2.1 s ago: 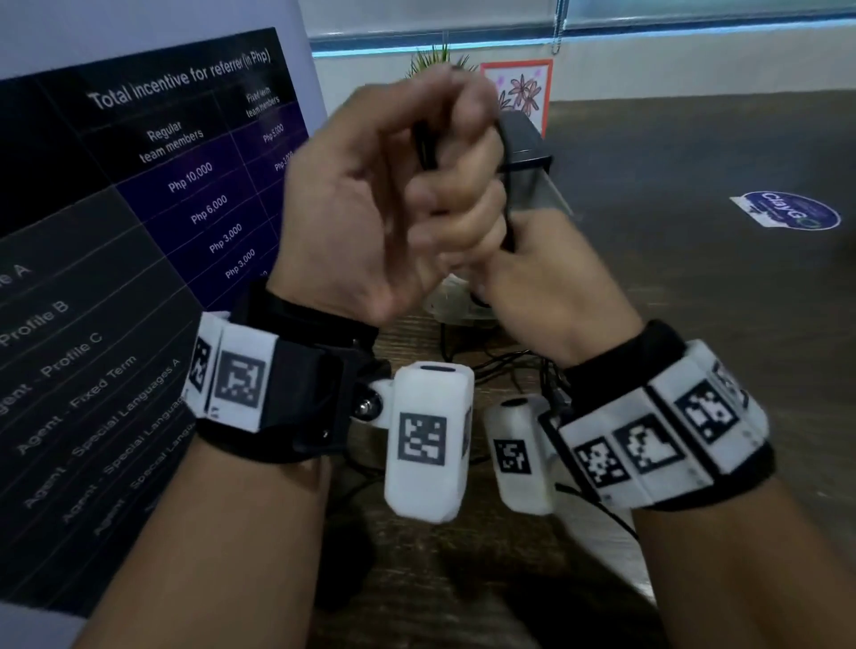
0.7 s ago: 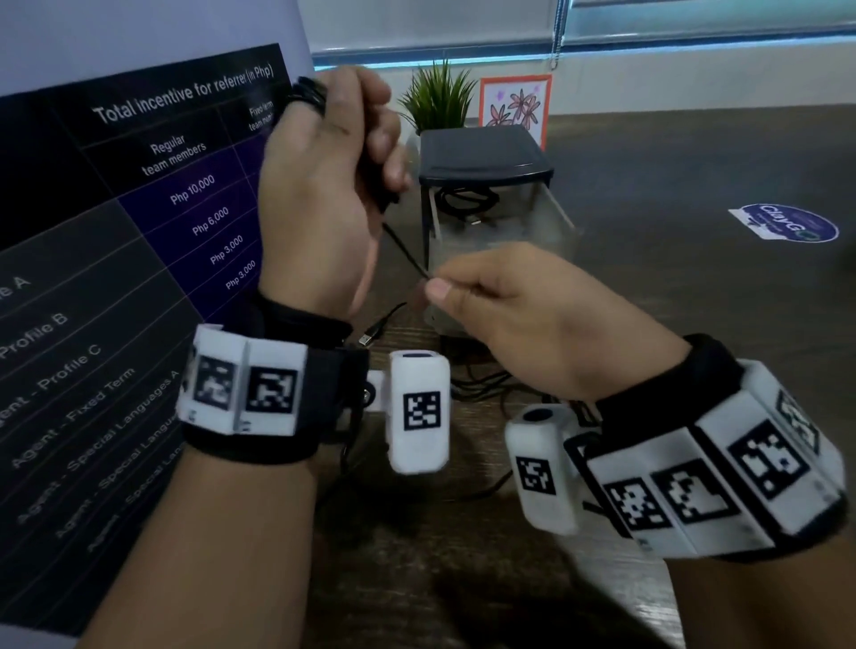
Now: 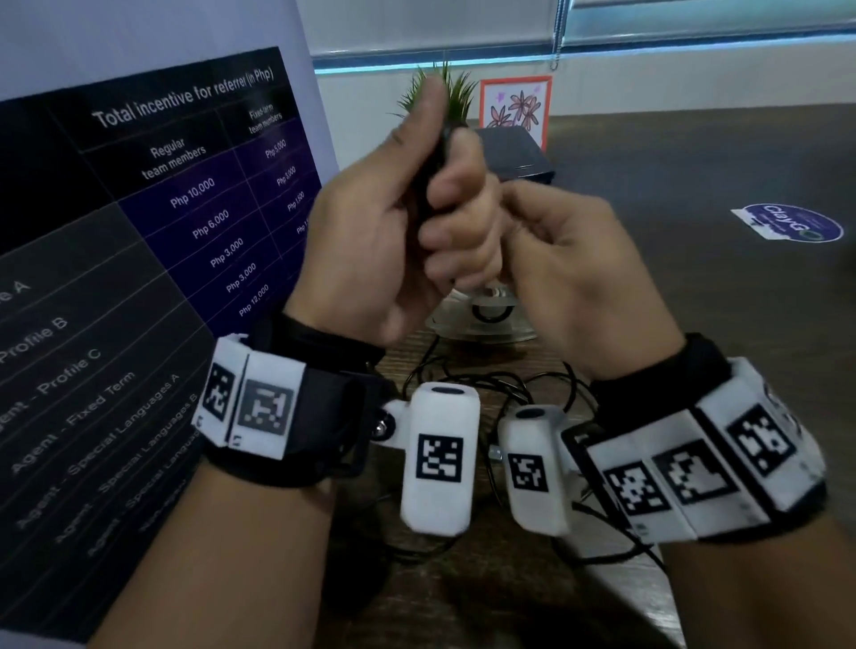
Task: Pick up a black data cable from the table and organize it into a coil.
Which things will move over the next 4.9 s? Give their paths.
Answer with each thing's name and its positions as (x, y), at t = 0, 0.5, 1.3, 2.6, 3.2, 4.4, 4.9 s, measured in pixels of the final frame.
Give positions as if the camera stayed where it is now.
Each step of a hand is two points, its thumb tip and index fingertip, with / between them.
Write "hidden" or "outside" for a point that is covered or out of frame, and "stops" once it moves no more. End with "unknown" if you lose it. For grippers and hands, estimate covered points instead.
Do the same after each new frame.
black data cable: (431, 171) (415, 166) (456, 194) (438, 183) (419, 184) (423, 191) (361, 173)
left hand: (439, 95)/(447, 208) (457, 194)/(480, 202) (352, 104)/(385, 171) (456, 117)/(471, 195) (475, 182)/(468, 258) (338, 84)/(359, 169) (176, 68)/(249, 130)
right hand: (483, 208)/(457, 228) (479, 269)/(479, 296) (481, 295)/(491, 309) (476, 200)/(464, 235) (480, 226)/(470, 251) (455, 333)/(476, 338) (495, 331)/(542, 357)

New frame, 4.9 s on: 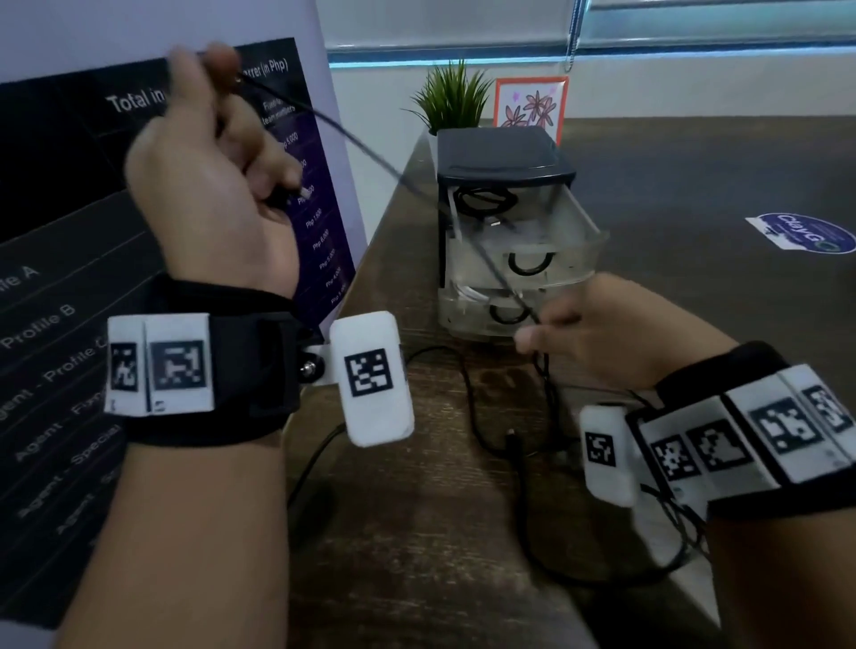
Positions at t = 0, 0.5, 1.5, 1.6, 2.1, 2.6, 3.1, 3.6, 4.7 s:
black data cable: (388, 167) (452, 149) (440, 139) (414, 133) (504, 210) (477, 135) (495, 232) (526, 229) (508, 234)
left hand: (205, 51)/(275, 119) (386, 111)/(413, 170) (448, 87)/(465, 132) (399, 69)/(440, 113) (513, 148)/(461, 264) (478, 81)/(427, 211) (500, 116)/(516, 220) (510, 146)/(511, 206) (481, 161)/(483, 203)
right hand: (514, 333)/(562, 361) (566, 232)/(595, 171) (473, 245)/(480, 298) (442, 282)/(448, 323) (538, 158)/(553, 162) (538, 155)/(499, 226) (573, 143)/(537, 179) (552, 163)/(523, 200) (512, 232)/(531, 180)

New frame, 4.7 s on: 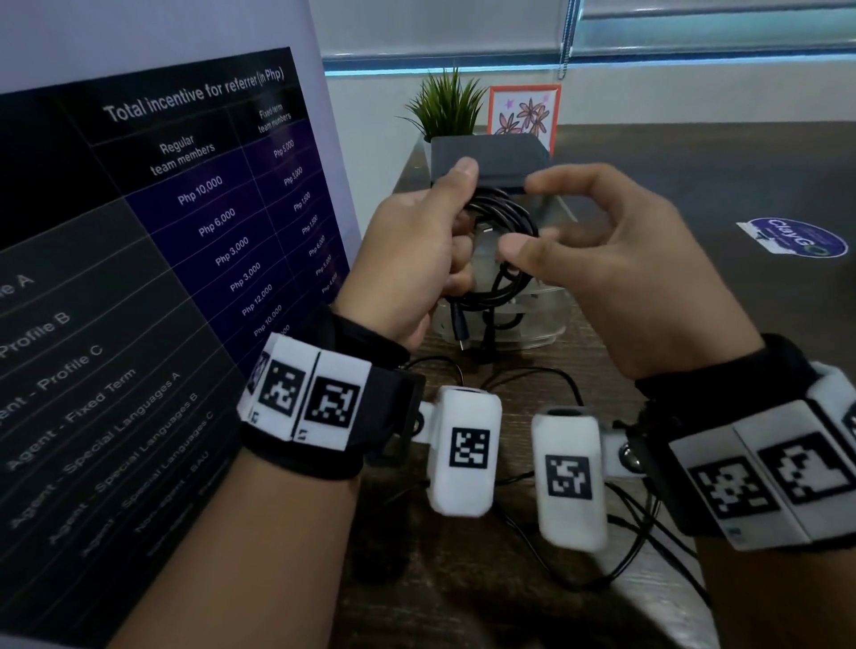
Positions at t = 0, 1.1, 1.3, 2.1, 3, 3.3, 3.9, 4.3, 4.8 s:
black data cable: (498, 241) (500, 239) (488, 238) (467, 213) (509, 218) (513, 222) (519, 210) (502, 217) (498, 207)
left hand: (470, 169)/(473, 210) (504, 165)/(475, 242) (485, 164)/(458, 237) (413, 127)/(426, 198) (464, 157)/(510, 197) (474, 159)/(501, 220) (507, 209)/(497, 218) (491, 221)/(479, 226) (486, 210)/(474, 229)
right hand: (500, 238)/(519, 187) (505, 281)/(473, 262) (515, 271)/(483, 221) (514, 290)/(508, 279) (516, 216)/(502, 214) (519, 226)/(500, 238) (500, 257)/(511, 208) (513, 279)/(494, 236) (536, 227)/(526, 211)

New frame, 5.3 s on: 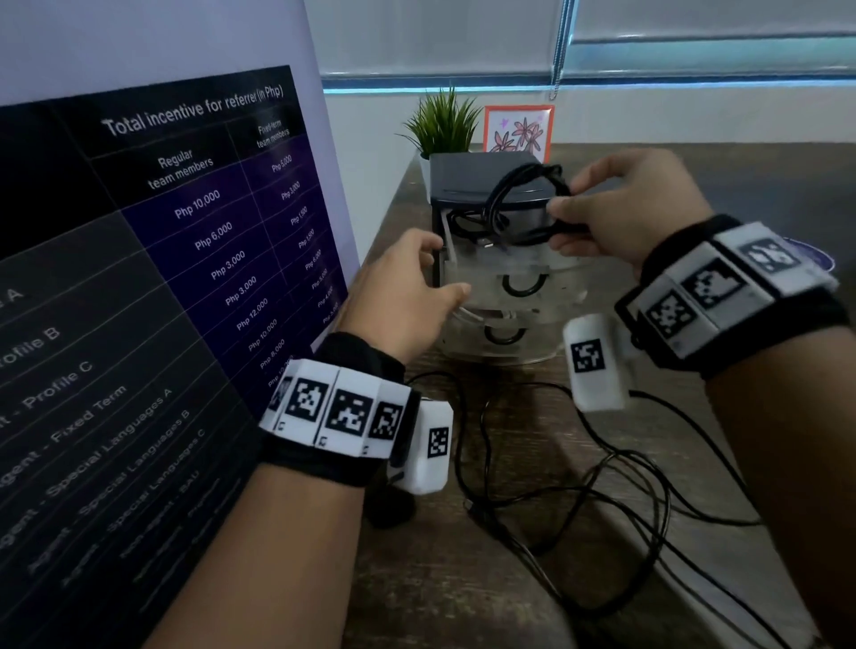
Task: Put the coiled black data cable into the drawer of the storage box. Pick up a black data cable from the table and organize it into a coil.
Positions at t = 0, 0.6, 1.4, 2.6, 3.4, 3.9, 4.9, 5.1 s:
black data cable: (527, 205) (493, 245) (493, 233) (511, 246) stops
black data cable: (562, 492) (562, 492) (562, 492) (476, 475) (504, 415) (456, 356) (478, 403) (502, 433)
left hand: (473, 279)/(446, 237) (470, 280)/(454, 267) (474, 283)/(458, 270) (405, 412)/(409, 378) (266, 293)/(235, 325) (208, 280)/(254, 298) (359, 185)/(362, 215) (402, 212)/(409, 257)
right hand: (546, 200)/(571, 190) (490, 218)/(523, 228) (496, 253)/(503, 234) (459, 427)/(447, 457) (568, 275)/(588, 317) (678, 246)/(691, 258) (459, 208)/(456, 176) (447, 224)/(427, 257)

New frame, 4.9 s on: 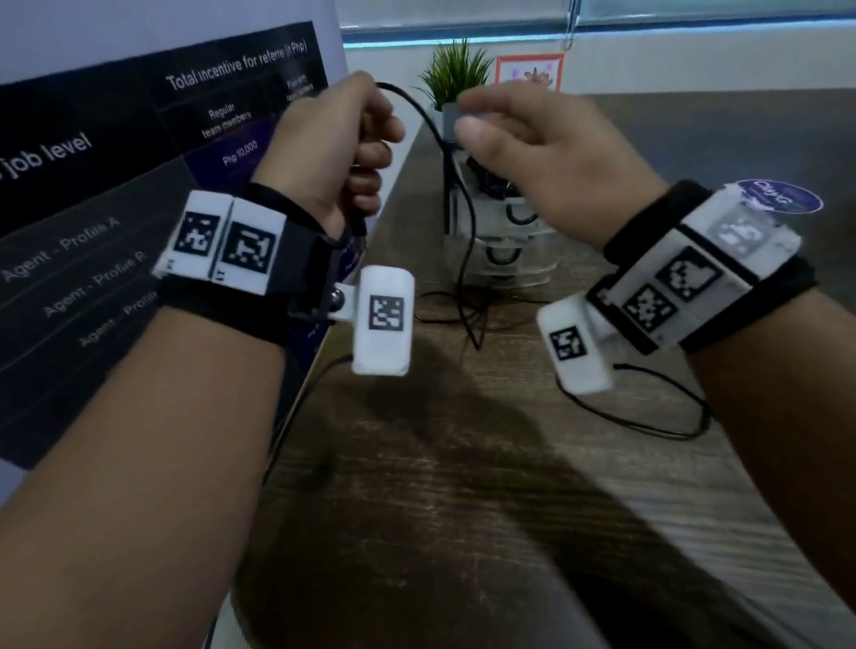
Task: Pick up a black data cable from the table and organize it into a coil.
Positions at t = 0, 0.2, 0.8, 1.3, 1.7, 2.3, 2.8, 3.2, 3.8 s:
black data cable: (468, 254) (486, 283) (427, 170) (450, 180) (530, 231) (436, 208) (519, 201) hidden hidden
left hand: (387, 115)/(391, 134) (418, 137)/(423, 167) (385, 77)/(419, 80) (454, 173)/(455, 207) (471, 117)/(434, 168) (404, 88)/(426, 80) (500, 140)/(472, 216) unknown
right hand: (458, 126)/(458, 107) (451, 144)/(436, 169) (439, 185)/(451, 228) (463, 167)/(456, 197) (487, 117)/(481, 146) (426, 231)/(449, 256) (483, 161)/(481, 157) unknown

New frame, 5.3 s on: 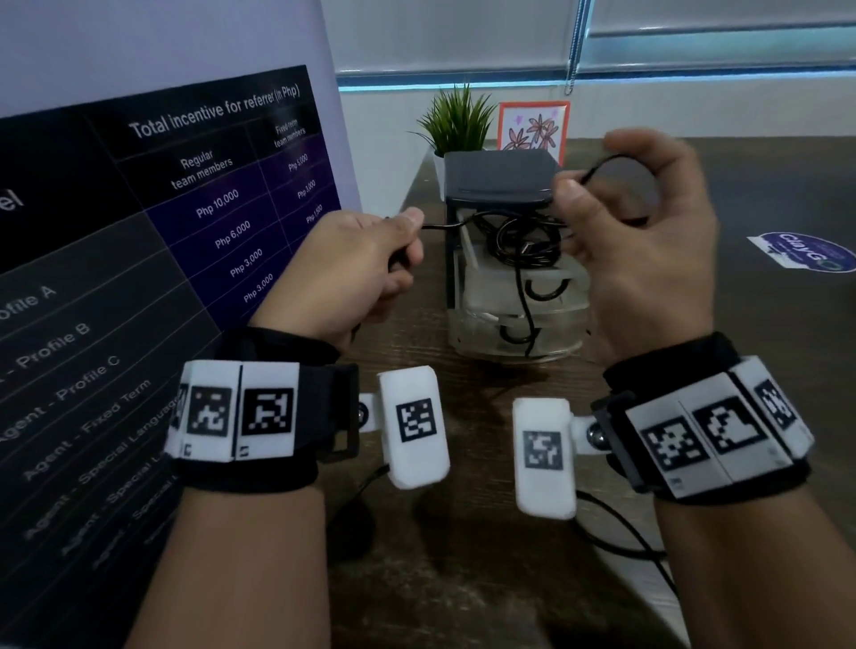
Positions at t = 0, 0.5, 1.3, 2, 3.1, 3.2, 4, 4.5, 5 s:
black data cable: (515, 234) (432, 298) (512, 209) (410, 291) (426, 240) (407, 244) (496, 221) (428, 208) (490, 255)
left hand: (417, 209)/(417, 263) (313, 209)/(326, 249) (457, 253)/(437, 311) (370, 130)/(405, 149) (314, 111)/(355, 110) (317, 123)/(360, 126) (509, 169)/(490, 255) (382, 108)/(435, 98) (498, 185)/(504, 266)
right hand: (562, 188)/(610, 145) (565, 205)/(554, 178) (600, 211)/(600, 168) (421, 322)/(434, 375) (435, 323)/(416, 335) (431, 340)/(403, 341) (546, 185)/(527, 220) (495, 270)/(454, 265) (512, 250)/(503, 263)

